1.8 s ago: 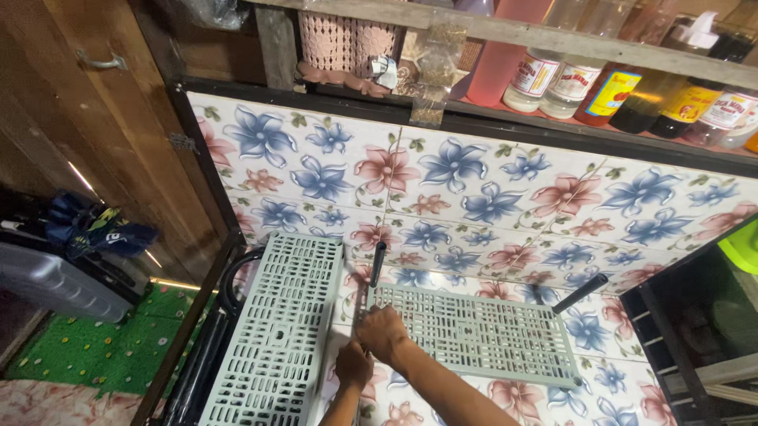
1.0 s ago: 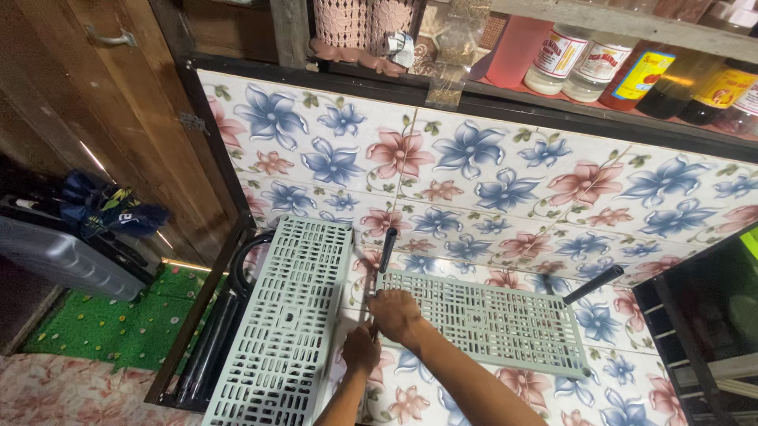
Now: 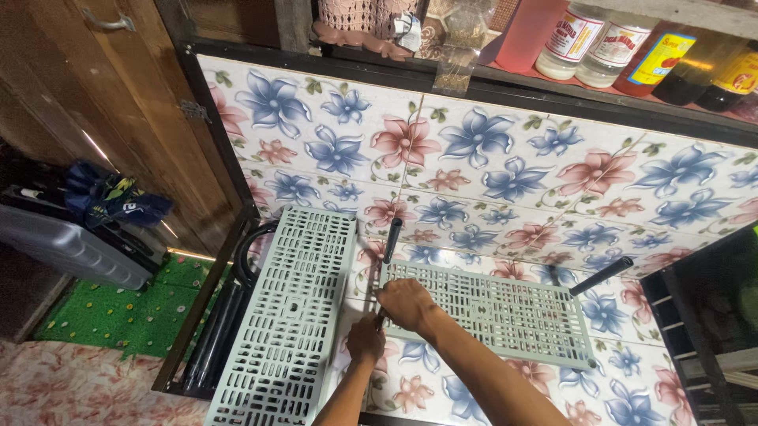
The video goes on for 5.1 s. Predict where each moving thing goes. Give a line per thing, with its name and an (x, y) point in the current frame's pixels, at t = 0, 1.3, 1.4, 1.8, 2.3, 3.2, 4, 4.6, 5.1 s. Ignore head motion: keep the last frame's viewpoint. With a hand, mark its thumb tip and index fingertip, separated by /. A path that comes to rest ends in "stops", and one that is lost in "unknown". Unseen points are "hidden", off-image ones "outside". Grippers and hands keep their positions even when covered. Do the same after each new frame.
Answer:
black plastic tube: (381, 316) (380, 318) (379, 317) (381, 317) (382, 315) (380, 299) (382, 312) stops
black plastic tube: hidden hidden hidden hidden hidden hidden (223, 337) (217, 339) (372, 362)
left hand: (383, 328)/(376, 322) (383, 328)/(376, 317) (383, 327)/(376, 315) (384, 329)/(375, 321) (388, 329)/(376, 320) (265, 365)/(264, 354) (214, 384)/(198, 367) (201, 383)/(181, 376) (339, 391)/(324, 368)
right hand: (385, 306)/(391, 303) (377, 299)/(391, 298) (378, 306)/(387, 296) (389, 306)/(389, 302) (381, 306)/(389, 296) (347, 306)/(354, 299) (239, 300)/(233, 280) (246, 311)/(248, 294) (407, 368)/(421, 337)

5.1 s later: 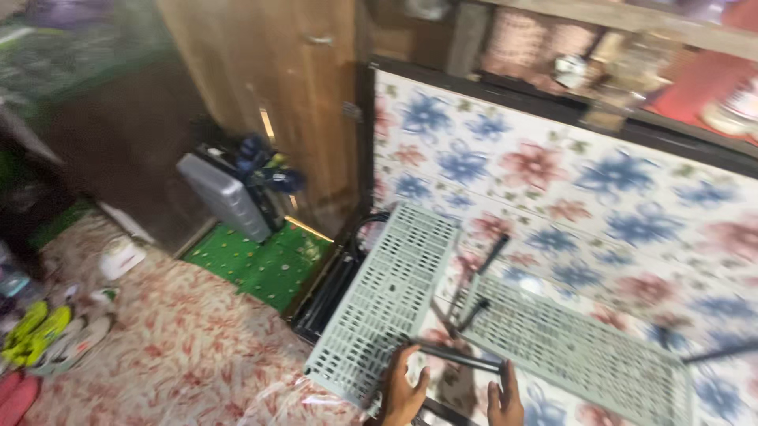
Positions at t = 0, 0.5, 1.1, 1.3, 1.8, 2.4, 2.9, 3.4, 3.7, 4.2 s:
black plastic tube: (459, 357) (516, 368) (614, 420) outside outside outside outside outside outside outside
left hand: (427, 371)/(416, 348) (492, 381)/(488, 367) (608, 425)/(595, 410) outside outside outside outside outside outside/(691, 412) outside
right hand: (491, 374)/(510, 350) (550, 398)/(568, 372) outside outside outside outside outside outside outside outside

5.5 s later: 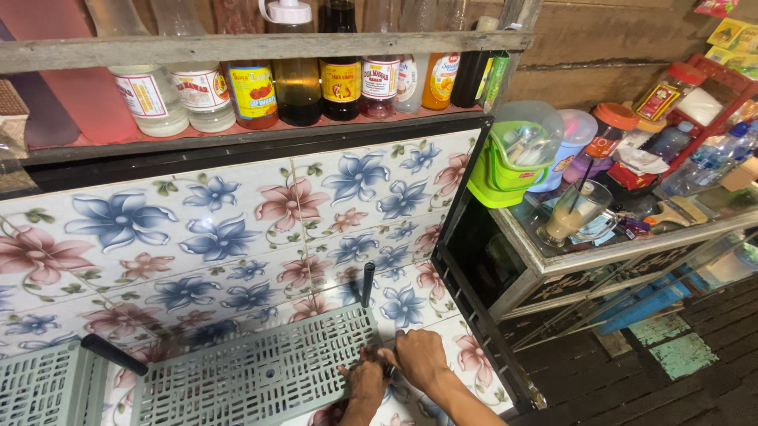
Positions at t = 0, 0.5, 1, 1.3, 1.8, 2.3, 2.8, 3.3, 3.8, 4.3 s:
left hand: (389, 386)/(383, 363) (389, 383)/(381, 365) (390, 377)/(382, 343) (389, 380)/(370, 341) (388, 384)/(379, 347) (387, 383)/(377, 350) (389, 382)/(375, 345) (388, 382)/(369, 346) (386, 381)/(375, 349) (387, 383)/(375, 348)
right hand: (384, 353)/(406, 348) (407, 355)/(404, 352) (383, 351)/(405, 344) (410, 356)/(400, 343) (386, 340)/(410, 351) (401, 352)/(400, 342) (385, 352)/(407, 354) (404, 360)/(400, 347) (385, 350)/(412, 356) (411, 358)/(401, 342)

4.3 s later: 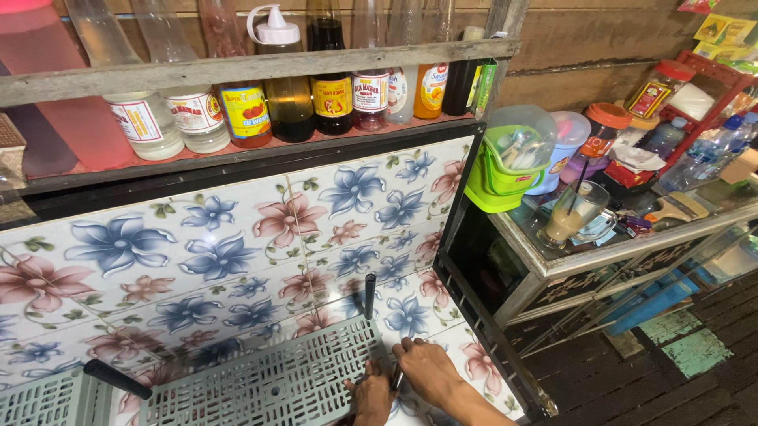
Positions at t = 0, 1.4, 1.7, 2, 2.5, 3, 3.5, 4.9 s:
right hand: (415, 370)/(404, 354) (407, 368)/(402, 356) (400, 362)/(403, 361) (401, 361)/(403, 353) (411, 368)/(408, 359) (398, 370)/(406, 351) (415, 364)/(410, 352) (396, 367)/(408, 362)

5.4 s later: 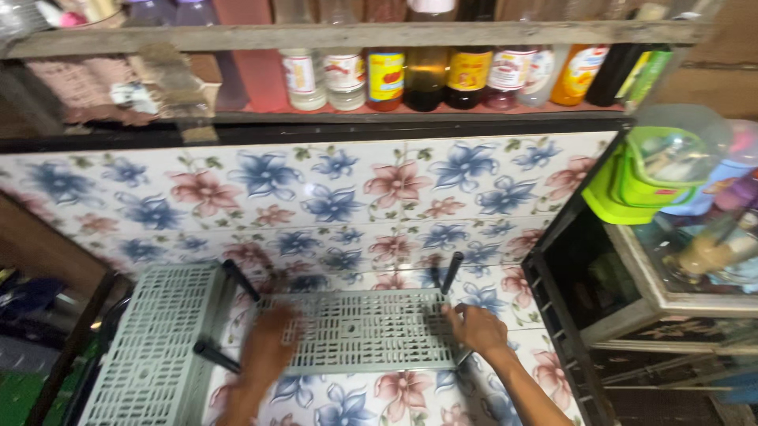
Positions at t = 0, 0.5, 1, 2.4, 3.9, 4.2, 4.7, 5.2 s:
black plastic tube: (220, 357) (226, 365) (224, 342) stops
black plastic tube: (465, 351) (458, 351) (458, 328) stops
left hand: (298, 331)/(295, 315) (244, 314)/(233, 322) (256, 303)/(232, 300) (286, 349)/(271, 324) (259, 273)/(233, 245) (183, 314)/(172, 298) outside/(78, 424) (91, 414)/(84, 408)
right hand: (447, 312)/(458, 317) (438, 300)/(450, 322) (448, 293)/(463, 304) (419, 341)/(426, 320) (432, 245)/(443, 230) (364, 270)/(370, 252) (226, 387)/(239, 365) (175, 401)/(189, 388)

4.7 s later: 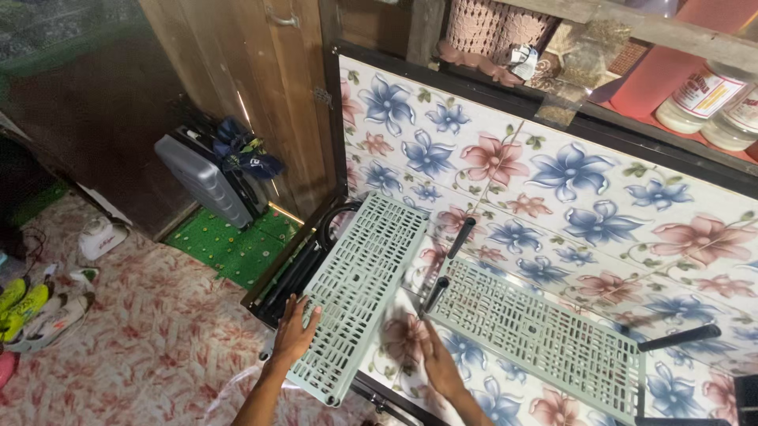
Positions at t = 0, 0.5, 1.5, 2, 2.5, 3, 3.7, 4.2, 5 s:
pale green slotted shelf panel: (356, 279) (356, 279) (355, 275) (345, 263) (411, 286) (594, 330) (616, 332) (610, 327) (602, 316)
left hand: (319, 310)/(305, 294) (318, 293)/(306, 283) (333, 261)/(317, 259) (321, 256)/(303, 245) (393, 273)/(380, 235) (500, 375)/(511, 339) (499, 344)/(503, 313) (486, 330)/(483, 295) (457, 305)/(449, 280)
right hand: (424, 338)/(427, 322) (375, 321)/(376, 313) (372, 311)/(384, 296) (364, 308)/(378, 287) (417, 331)/(410, 317) (578, 364)/(563, 348) (600, 363)/(584, 346) (597, 357)/(580, 340) (590, 343)/(580, 327)

